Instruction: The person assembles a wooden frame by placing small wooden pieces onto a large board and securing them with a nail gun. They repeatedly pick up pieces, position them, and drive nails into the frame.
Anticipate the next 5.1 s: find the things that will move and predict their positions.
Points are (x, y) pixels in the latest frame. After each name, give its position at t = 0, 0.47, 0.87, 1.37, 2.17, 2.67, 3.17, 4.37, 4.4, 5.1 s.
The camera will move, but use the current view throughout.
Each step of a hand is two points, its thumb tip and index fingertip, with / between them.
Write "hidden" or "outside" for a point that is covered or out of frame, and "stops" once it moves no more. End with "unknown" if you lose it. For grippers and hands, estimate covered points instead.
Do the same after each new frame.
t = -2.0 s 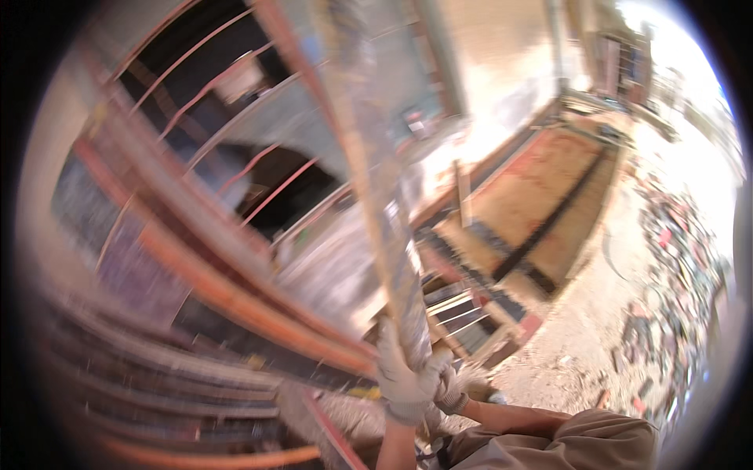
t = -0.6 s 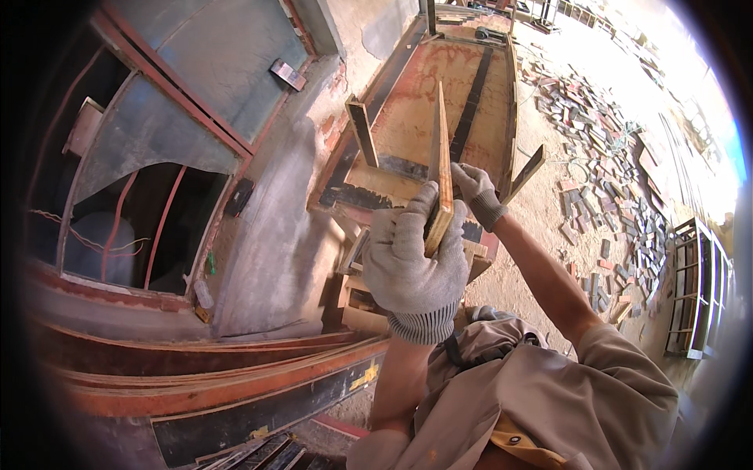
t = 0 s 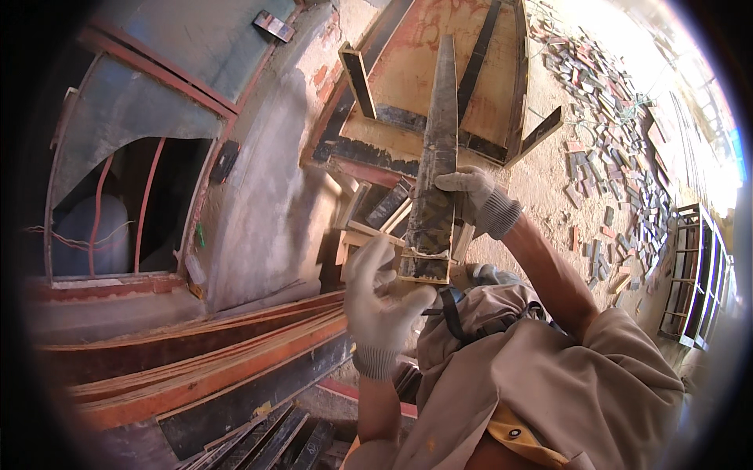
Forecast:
long dark plywood strip: (439, 159) (456, 151) (458, 152) (460, 154) (460, 157) (455, 157) (465, 153) hidden hidden hidden
left hand: (441, 291)/(377, 235) (450, 248)/(423, 234) (447, 261)/(429, 235) (447, 268)/(435, 239) (427, 245)/(412, 259) (474, 309)/(464, 290) (454, 283)/(451, 284) (438, 153)/(439, 160) (449, 169)/(450, 179) (559, 179)/(560, 180)
right hand: (437, 180)/(429, 182) (446, 204)/(440, 202) (448, 208)/(441, 205) (449, 209)/(445, 209) (446, 216)/(444, 217) (438, 213)/(438, 216) (438, 215)/(438, 216) (550, 346)/(542, 347) (544, 359)/(537, 361) (623, 254)/(620, 257)

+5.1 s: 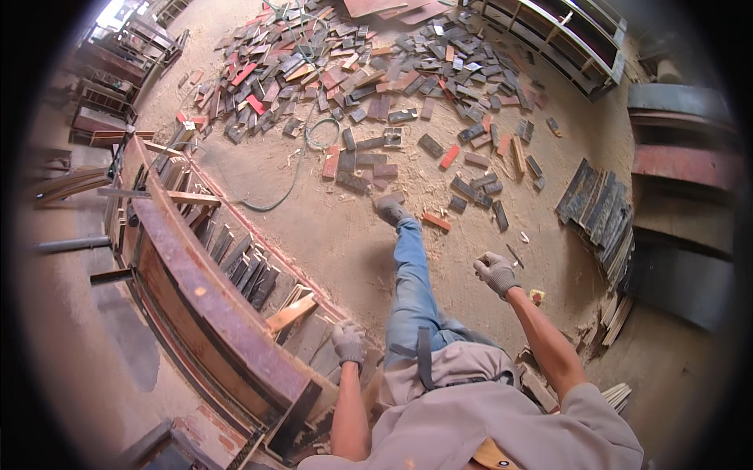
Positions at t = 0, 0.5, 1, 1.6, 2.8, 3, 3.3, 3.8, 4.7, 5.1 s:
purple-red plywood block: (386, 172) (386, 172) (386, 172) (374, 177) (354, 152) (326, 147) (273, 153) (164, 245) hidden hidden
short dark plywood block: hidden (413, 136) (381, 163) (372, 178) (359, 151) (331, 142) (284, 150) hidden hidden hidden
pair of red and dark plywood blocks: (355, 183) (355, 183) (355, 183) (355, 183) (385, 194) (376, 201) (325, 208) (232, 376) hidden hidden
left hand: (347, 322)/(349, 326) (435, 194)/(431, 201) (430, 177)/(427, 179) (446, 189)/(444, 193) (363, 152)/(368, 156) (325, 155)/(333, 156) (252, 186)/(262, 175) (206, 339)/(201, 363) (209, 137)/(212, 145) (206, 119)/(205, 120)
right hand: (477, 264)/(478, 267) (405, 168)/(408, 165) (383, 167)/(389, 162) (373, 185)/(382, 176) (364, 162)/(364, 151) (341, 148)/(328, 141) (276, 146)/(268, 141) (146, 239)/(149, 238) (261, 84)/(269, 87) (256, 96)/(266, 88)

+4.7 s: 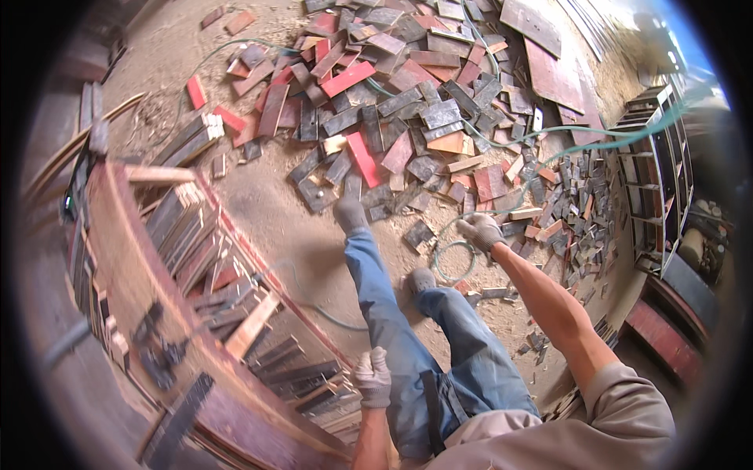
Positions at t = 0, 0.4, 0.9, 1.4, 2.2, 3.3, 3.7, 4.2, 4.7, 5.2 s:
long dark plywood strip: (262, 469) (262, 469) (262, 469) (262, 469) (262, 469) (262, 469) (262, 469) outside outside outside
black rectangular plywood piece: (372, 127) (372, 127) (397, 123) (327, 175) outside (291, 452) (284, 455) stops
black rectangular plywood piece: (400, 102) (400, 102) (400, 102) (314, 183) outside (291, 462) (289, 469) stops
left hand: (379, 349)/(377, 356) (333, 258)/(330, 258) (315, 225)/(311, 221) (327, 233)/(321, 235) outside (280, 434)/(274, 444) (261, 442)/(274, 444) (278, 458)/(279, 450) (255, 454)/(257, 450) (257, 462)/(257, 461)
right hand: (458, 224)/(464, 233) (366, 139)/(386, 132) (390, 108)/(416, 112) (327, 208)/(332, 209) (304, 424)/(293, 402) (165, 361)/(165, 357) (190, 391)/(186, 395) (192, 391)/(186, 396) (157, 372)/(150, 371) (155, 376)/(156, 370)

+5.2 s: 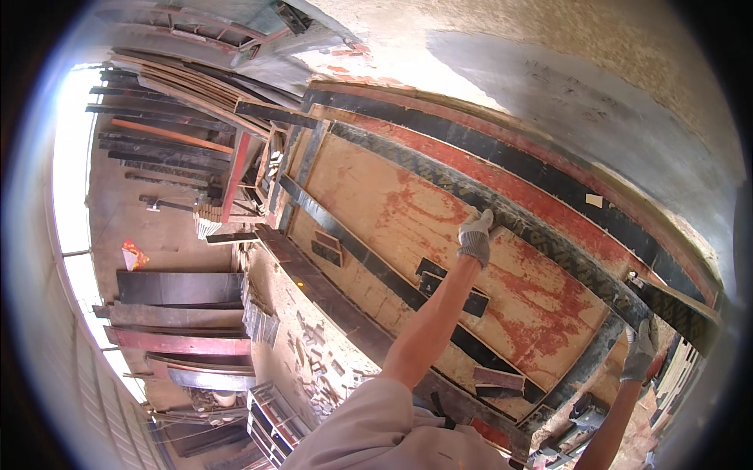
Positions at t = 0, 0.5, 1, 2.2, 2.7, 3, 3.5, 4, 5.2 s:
long dark plywood strip: (485, 202) (486, 203) (484, 205) (485, 203) (519, 226) (570, 244) (559, 227) (554, 227) (572, 247)
left hand: (488, 209)/(488, 212) (486, 211)/(487, 210) (484, 213)/(486, 217) (485, 211)/(486, 219) (513, 229)/(492, 201) (583, 285)/(607, 259) (570, 262)/(588, 232) (570, 267)/(589, 236) (613, 296)/(630, 276)
right hand: (647, 321)/(648, 314) (646, 322)/(646, 315) (646, 323)/(644, 317) (643, 324)/(642, 317) (621, 330)/(634, 317) (627, 309)/(635, 302) (593, 329)/(619, 320) (591, 334)/(617, 323) (593, 337)/(620, 334)

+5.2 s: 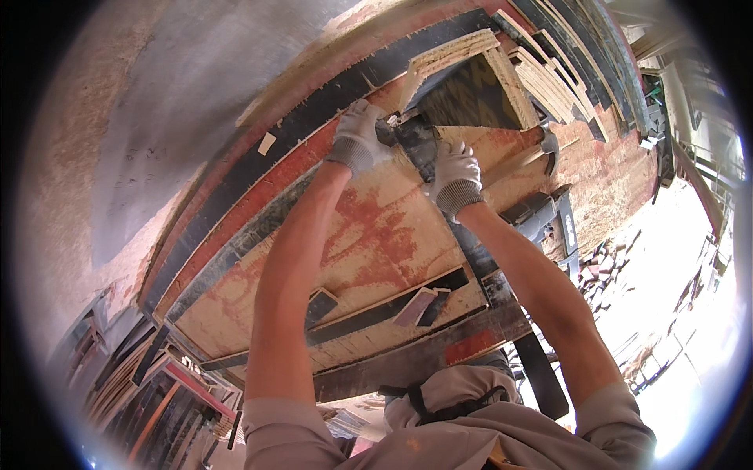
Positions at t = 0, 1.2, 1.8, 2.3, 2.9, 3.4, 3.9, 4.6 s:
black rectangular plywood piece: (318, 307) (318, 307) (361, 184) (394, 134) (397, 134) (392, 134) stops
nail gun: (541, 223) (541, 223) (541, 223) (541, 223) (541, 223) (541, 229) (551, 230) (458, 192)
left hand: (394, 145)/(381, 116) (350, 286)/(315, 253) (355, 210)/(340, 181) (383, 162)/(382, 138) (394, 149)/(379, 119) (393, 125)/(377, 120) (393, 121)/(381, 121) (390, 115)/(380, 125)
right hand: (430, 187)/(448, 151) (430, 182)/(449, 150) (434, 178)/(446, 149) (432, 183)/(447, 151) (431, 187)/(449, 154) (507, 225)/(528, 191) (543, 243)/(556, 223) (457, 201)/(465, 169)

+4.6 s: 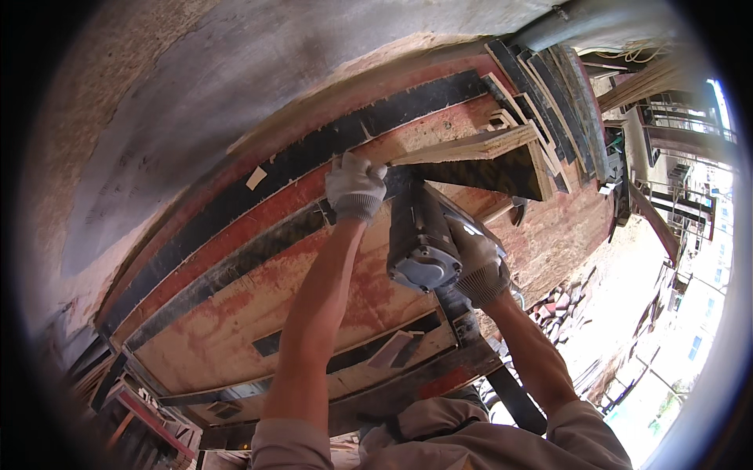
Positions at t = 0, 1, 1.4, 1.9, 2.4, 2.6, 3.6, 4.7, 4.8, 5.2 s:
purple-red plywood block: (389, 349) (389, 349) (389, 349) (389, 349) (389, 349) (389, 349) (389, 349) (408, 182) (411, 183) (405, 180)
black rectangular plywood piece: (376, 186) (366, 195) (346, 197) (337, 201) (338, 204) (342, 202) (369, 210) stops
nail gun: (433, 241) (431, 235) (460, 230) (425, 236) (426, 240) (428, 236) (499, 274) (449, 279) (441, 280) (431, 274)
left hand: (378, 164)/(368, 173) (378, 170)/(371, 170) (338, 227)/(323, 195) (339, 227)/(323, 197) (337, 226)/(322, 196) (337, 226)/(323, 197) (400, 321)/(371, 289) (408, 176)/(384, 175) (416, 177)/(388, 176) (416, 178)/(371, 133)
right hand: (440, 250)/(448, 221) (427, 256)/(435, 222) (443, 254)/(447, 223) (398, 257)/(407, 268) (404, 255)/(406, 264) (405, 252)/(417, 270) (481, 290)/(486, 303) (445, 276)/(454, 296) (435, 277)/(441, 293) (421, 271)/(419, 273)

